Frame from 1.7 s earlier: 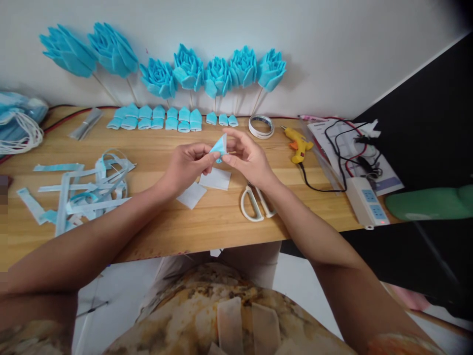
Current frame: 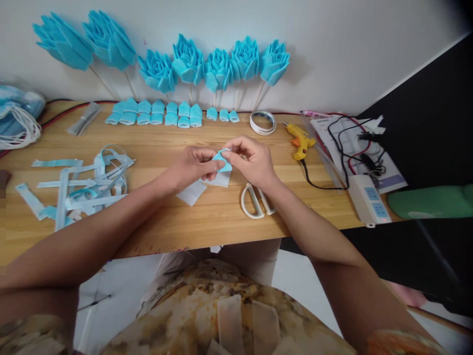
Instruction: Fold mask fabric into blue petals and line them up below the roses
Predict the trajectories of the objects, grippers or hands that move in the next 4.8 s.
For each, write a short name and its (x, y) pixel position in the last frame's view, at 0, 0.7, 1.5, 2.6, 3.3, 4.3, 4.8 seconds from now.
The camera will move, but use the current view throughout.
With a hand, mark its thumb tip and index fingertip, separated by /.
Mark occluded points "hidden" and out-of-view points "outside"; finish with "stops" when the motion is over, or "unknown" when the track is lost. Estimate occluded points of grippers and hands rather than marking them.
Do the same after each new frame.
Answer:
folded blue fabric petal: (222, 162) (221, 156) (217, 154) (218, 154) (216, 148) (224, 159) (223, 160)
left hand: (228, 165)/(211, 175) (230, 157)/(214, 170) (223, 155)/(211, 168) (226, 154)/(215, 162) (219, 149)/(213, 158) (230, 161)/(219, 170) (228, 163)/(216, 169)
right hand: (221, 153)/(222, 154) (229, 150)/(215, 156) (227, 144)/(225, 159) (220, 153)/(231, 160) (248, 171)/(248, 170) (258, 160)/(253, 161) (234, 154)/(225, 153)

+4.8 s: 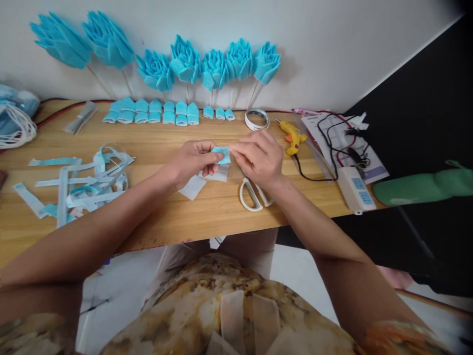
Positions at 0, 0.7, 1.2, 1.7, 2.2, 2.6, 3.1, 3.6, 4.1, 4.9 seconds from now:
folded blue fabric petal: (222, 155) (219, 152) (219, 154) (219, 153) (220, 145) (221, 142) (218, 141) (219, 143) (219, 143) (220, 150)
left hand: (227, 157)/(216, 163) (227, 155)/(216, 161) (224, 150)/(218, 159) (221, 150)/(213, 160) (224, 153)/(216, 158) (220, 146)/(215, 152) (217, 145)/(213, 152) (218, 146)/(213, 153) (219, 144)/(214, 153) (220, 151)/(214, 159)
right hand: (232, 149)/(223, 148) (228, 151)/(220, 153) (228, 154)/(218, 154) (228, 145)/(213, 128) (221, 145)/(216, 131) (224, 142)/(218, 128) (245, 152)/(240, 153) (240, 158)/(239, 160) (242, 157)/(240, 157) (227, 143)/(224, 148)

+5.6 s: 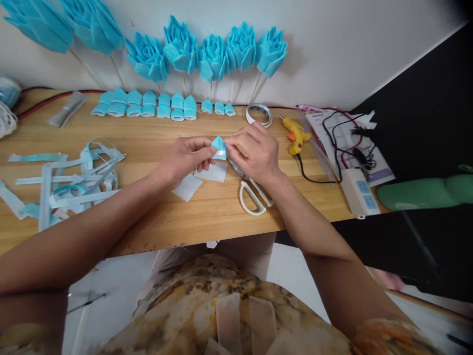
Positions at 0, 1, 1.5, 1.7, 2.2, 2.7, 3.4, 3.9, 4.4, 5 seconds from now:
folded blue fabric petal: (219, 148) (216, 147) (220, 147) (221, 145) (223, 147) (213, 124) (208, 117) (206, 114) stops
left hand: (220, 151)/(215, 159) (218, 145)/(212, 159) (222, 147)/(214, 158) (224, 152)/(215, 160) (222, 152)/(214, 158) (199, 126)/(198, 134) (198, 119)/(200, 128) (197, 117)/(197, 124) stops
right hand: (229, 140)/(223, 145) (229, 145)/(218, 141) (222, 149)/(216, 128) (224, 149)/(218, 127) (225, 143)/(220, 125) (237, 126)/(230, 115) (241, 125)/(234, 116) (240, 125)/(233, 118) (224, 105)/(211, 102) (214, 104)/(204, 104)

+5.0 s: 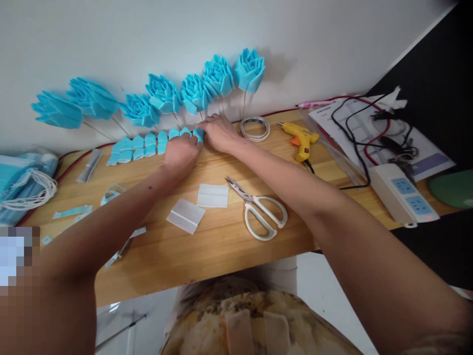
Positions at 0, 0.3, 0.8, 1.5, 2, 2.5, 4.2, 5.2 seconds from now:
white-handled scissors: (258, 209) (258, 209) (258, 209) (256, 214) (268, 207) (282, 217) stops
small blue fabric petal: (223, 130) (223, 130) (223, 130) (223, 130) (223, 130) (223, 130) (213, 139) (213, 138)
left hand: (194, 148)/(196, 150) (193, 146)/(193, 148) (194, 145)/(193, 149) (193, 143)/(195, 134) (199, 139)/(195, 139) (214, 139)/(213, 139) (200, 136)/(208, 139) (199, 135)/(212, 135)
right hand: (207, 130)/(199, 131) (207, 130)/(197, 131) (203, 131)/(195, 132) (261, 217)/(250, 200) (274, 214)/(268, 197) (243, 156)/(232, 142) (219, 138)/(220, 142) (219, 134)/(213, 130)

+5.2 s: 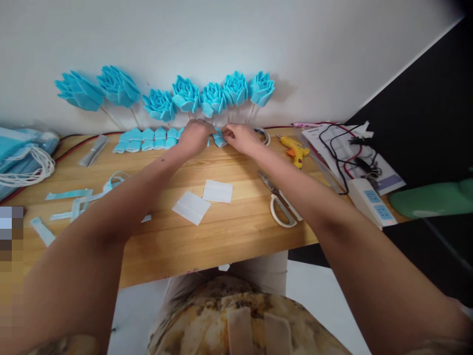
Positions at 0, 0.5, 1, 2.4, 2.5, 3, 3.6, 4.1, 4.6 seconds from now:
white mask fabric rectangle: (218, 191) (218, 191) (218, 191) (218, 191) (216, 190) (224, 164) (226, 162) (229, 157) (226, 161)
creased white mask fabric rectangle: (191, 207) (191, 207) (191, 207) (197, 206) (199, 206) (217, 208) stops
left hand: (208, 136)/(219, 138) (201, 137)/(211, 139) (193, 138)/(202, 139) (190, 220)/(194, 216) (192, 223)/(197, 219) (206, 170)/(205, 165) (219, 167)/(208, 181) (203, 156)/(202, 165) (217, 169)/(207, 172)
right hand: (226, 137)/(220, 133) (216, 142)/(213, 133) (213, 141)/(211, 135) (238, 188)/(236, 181) (226, 186)/(227, 181) (226, 162)/(227, 150) (229, 162)/(227, 150) (233, 157)/(233, 149) (230, 161)/(229, 154)

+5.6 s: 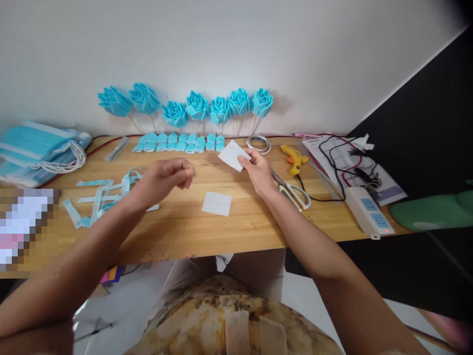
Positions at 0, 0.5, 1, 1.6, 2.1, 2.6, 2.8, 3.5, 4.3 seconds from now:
white mask fabric rectangle: (234, 155) (229, 160) (230, 160) (228, 163) (228, 163) (229, 162) (230, 162) (230, 162) (220, 157)
blue fabric rose on a stick: (175, 114) (175, 114) (175, 114) (176, 111) (173, 101) (173, 106) (175, 105) (173, 111) (173, 111)
left hand: (195, 171)/(187, 184) (116, 202)/(120, 174) (172, 133)/(177, 137) (179, 128)/(177, 134) (179, 119)/(179, 128) (180, 122)/(178, 130) (180, 121)/(178, 129) (179, 137)/(180, 143) (219, 157)/(215, 162)
right hand: (238, 156)/(238, 152) (234, 161)/(234, 158) (235, 161)/(235, 160) (233, 163)/(233, 163) (232, 162)/(233, 163) (234, 161)/(233, 162) (234, 160)/(234, 162) (235, 160)/(234, 162) (239, 154)/(235, 147)

